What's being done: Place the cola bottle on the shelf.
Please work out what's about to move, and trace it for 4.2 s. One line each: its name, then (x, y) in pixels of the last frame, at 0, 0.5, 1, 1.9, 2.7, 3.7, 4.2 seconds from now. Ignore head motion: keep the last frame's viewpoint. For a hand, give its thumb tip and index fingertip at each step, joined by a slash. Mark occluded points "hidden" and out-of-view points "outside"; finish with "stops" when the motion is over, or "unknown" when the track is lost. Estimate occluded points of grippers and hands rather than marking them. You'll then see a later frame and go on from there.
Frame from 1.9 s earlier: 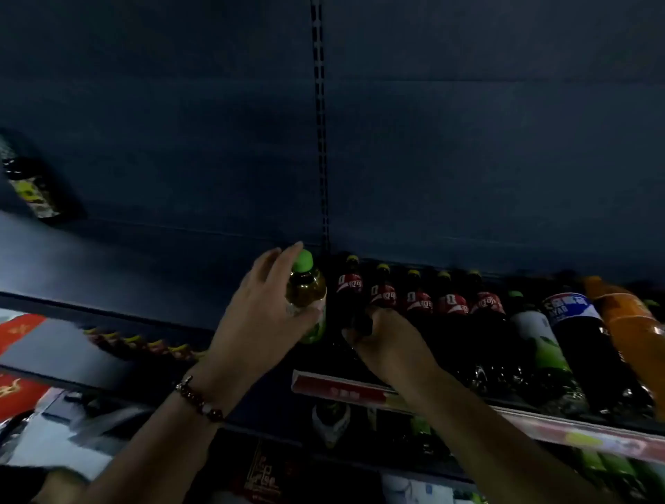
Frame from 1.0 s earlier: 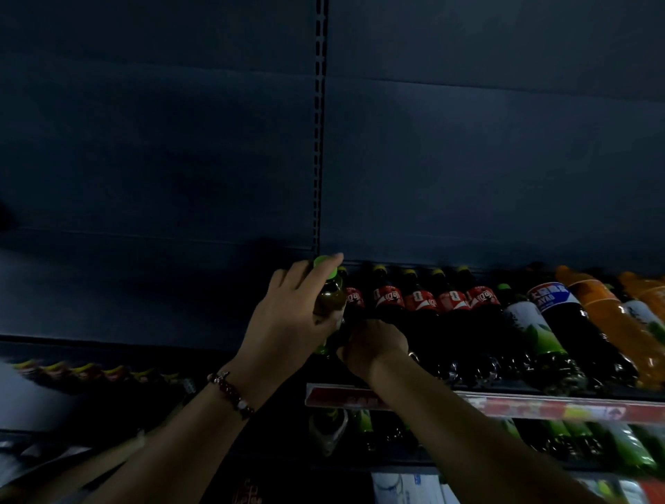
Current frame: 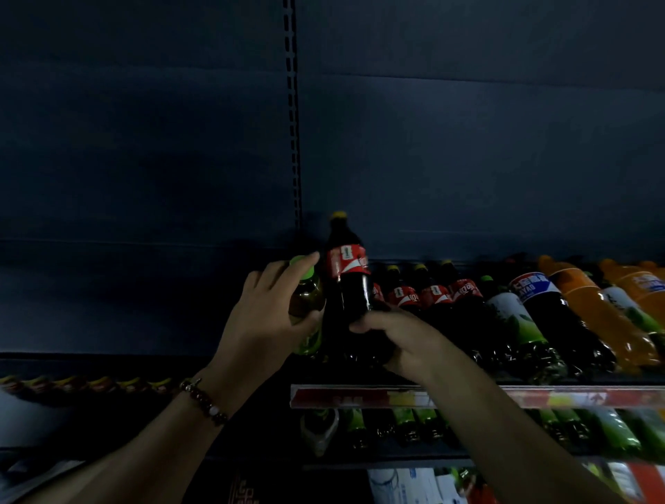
small cola bottle with yellow cap: (351, 286) (348, 308) (351, 297) stops
small cola bottle with yellow cap: (377, 295) hidden hidden (382, 310) (429, 270) (385, 285) hidden
left hand: (324, 311)/(318, 249) (318, 314)/(314, 249) (330, 307)/(315, 240) (359, 289)/(350, 215) (358, 291)/(350, 216) (364, 292)/(354, 222) (407, 281)/(403, 207)
right hand: (348, 333)/(340, 311) (322, 335)/(345, 292) (322, 334)/(348, 289) (369, 312)/(369, 317) (398, 309)/(407, 280) (374, 317)/(386, 279) (415, 338)/(415, 332)

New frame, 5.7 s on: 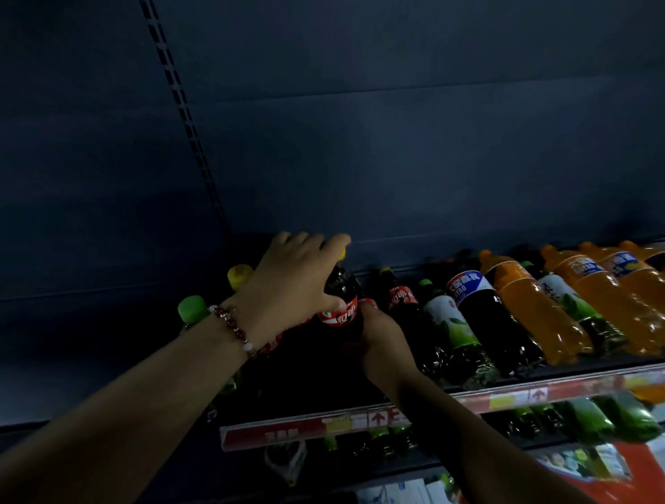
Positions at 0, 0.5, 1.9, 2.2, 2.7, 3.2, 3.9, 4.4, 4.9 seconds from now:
small cola bottle with yellow cap: (338, 309) (336, 289) stops
small cola bottle with yellow cap: (369, 306) (369, 306) (375, 328) (380, 322) (386, 318) stops
left hand: (351, 301)/(347, 233) (345, 311)/(343, 230) (345, 306)/(335, 241) (355, 316)/(346, 250) (400, 311)/(389, 242) (402, 313)/(389, 243) (400, 311)/(389, 243) (399, 313)/(386, 244) (399, 317)/(386, 247)
right hand: (337, 338)/(349, 326) (381, 362)/(394, 336) (362, 358)/(370, 326) (361, 353)/(368, 325) (423, 346)/(427, 327) (418, 336)/(418, 326) (415, 344)/(407, 340) (396, 346)/(408, 324) (403, 351)/(411, 317)

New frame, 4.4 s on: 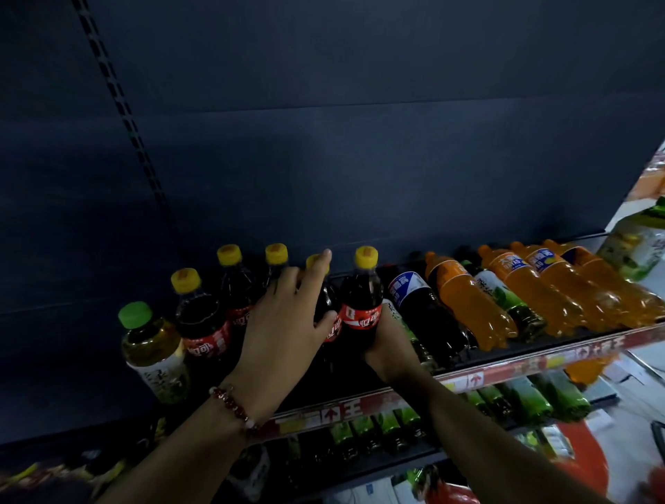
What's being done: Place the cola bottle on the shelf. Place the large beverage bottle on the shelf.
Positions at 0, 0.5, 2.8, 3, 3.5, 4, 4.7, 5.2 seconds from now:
small green tea bottle: (403, 330) (403, 330) (397, 305) (400, 307) (402, 301) stops
large cola bottle with red cap: (426, 314) (426, 314) (426, 314) (426, 314) (420, 317) (437, 313) (495, 267) (453, 275)
left hand: (338, 307)/(322, 243) (338, 310)/(321, 246) (387, 312)/(364, 256) (393, 318)/(372, 259) (437, 339)/(421, 283) (475, 326)/(443, 307) (526, 317)/(482, 279) (484, 334)/(440, 300)
right hand: (342, 341)/(351, 319) (349, 345)/(356, 313) (391, 339)/(400, 312) (387, 343)/(397, 308) (429, 335)/(446, 288) (437, 329)/(442, 319) (508, 272)/(495, 240) (443, 291)/(433, 248)

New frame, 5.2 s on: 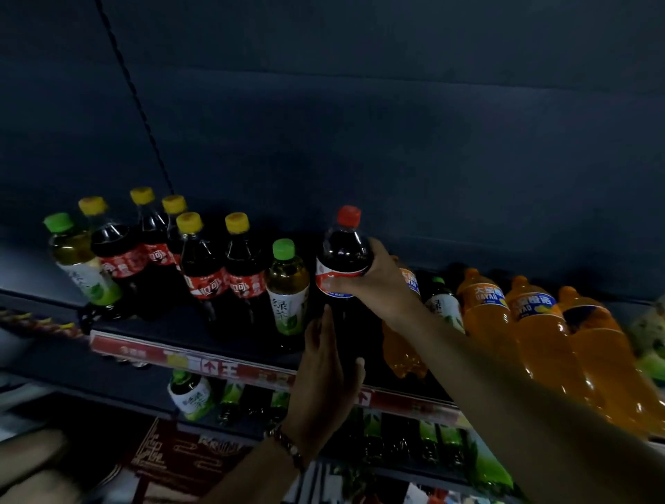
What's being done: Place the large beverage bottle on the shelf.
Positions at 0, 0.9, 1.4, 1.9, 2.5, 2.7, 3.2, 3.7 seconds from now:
large cola bottle with red cap: (345, 279) (328, 270) stops
large orange soda bottle: (403, 333) (399, 312) (385, 321) (379, 326) (379, 301) (380, 297) (386, 293) (386, 293)
small green tea bottle: (446, 312) (446, 312) (446, 312) (446, 312) (446, 312) (446, 312) (430, 327) (434, 321)
left hand: (364, 354)/(326, 300) (357, 275)/(362, 210) (352, 271)/(344, 193) (353, 271)/(345, 194) (343, 279)/(341, 203) (345, 276)/(341, 201) (374, 297)/(380, 216) (398, 300)/(402, 218)
right hand: (325, 290)/(347, 245) (374, 324)/(418, 327) (370, 336)/(385, 336) (361, 346)/(369, 341) (345, 344)/(371, 309) (344, 334)/(375, 302) (411, 351)/(445, 316) (433, 347)/(450, 334)

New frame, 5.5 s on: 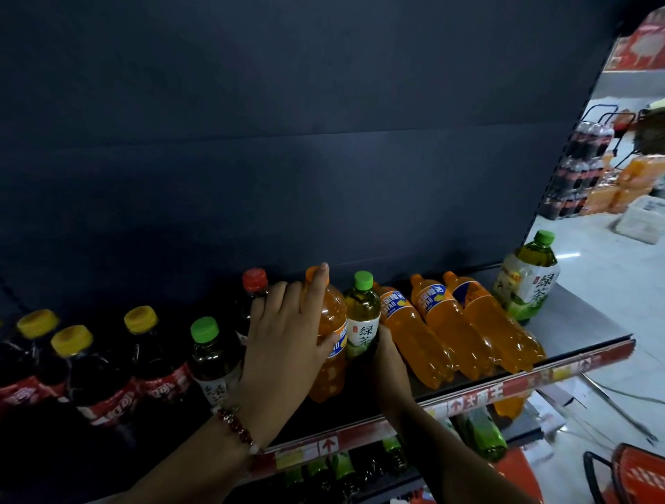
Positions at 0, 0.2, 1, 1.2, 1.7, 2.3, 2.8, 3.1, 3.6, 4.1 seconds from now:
large orange soda bottle: (412, 335) (412, 335) (412, 329) (411, 329) (424, 337) (435, 319) (424, 305) stops
left hand: (334, 338)/(315, 265) (335, 342)/(315, 270) (395, 314)/(394, 250) (391, 316)/(385, 258) (442, 329)/(411, 301) (492, 344)/(458, 347) (448, 335)/(408, 315) (442, 336)/(395, 318) (462, 330)/(442, 285) (444, 298)/(427, 237)

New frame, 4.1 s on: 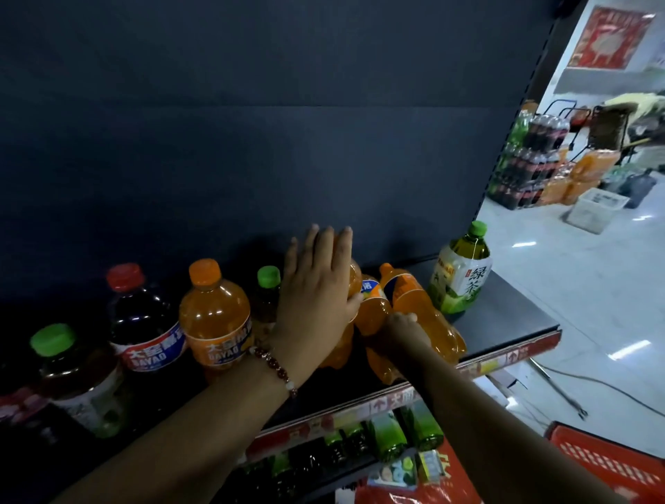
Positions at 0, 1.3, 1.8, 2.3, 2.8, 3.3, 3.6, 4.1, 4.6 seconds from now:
large orange soda bottle: (376, 324) (378, 287) (373, 288) (364, 285) stops
large orange soda bottle: (422, 313) (422, 313) (422, 313) (423, 302) (411, 310) (442, 330) (452, 305) (436, 286) (426, 285)
left hand: (360, 295)/(341, 227) (428, 257)/(405, 218) (420, 258)/(409, 200) (410, 277)/(400, 225) (450, 313)/(416, 308) (479, 304)/(447, 315) (501, 319)/(462, 278) (470, 321)/(440, 271) (470, 356)/(452, 314)
right hand: (358, 336)/(383, 327) (381, 336)/(384, 290) (371, 330)/(378, 282) (409, 318)/(407, 275) (431, 334)/(433, 329) (478, 368)/(474, 339) (487, 356)/(471, 328) (440, 326)/(446, 303) (454, 350)/(454, 316)

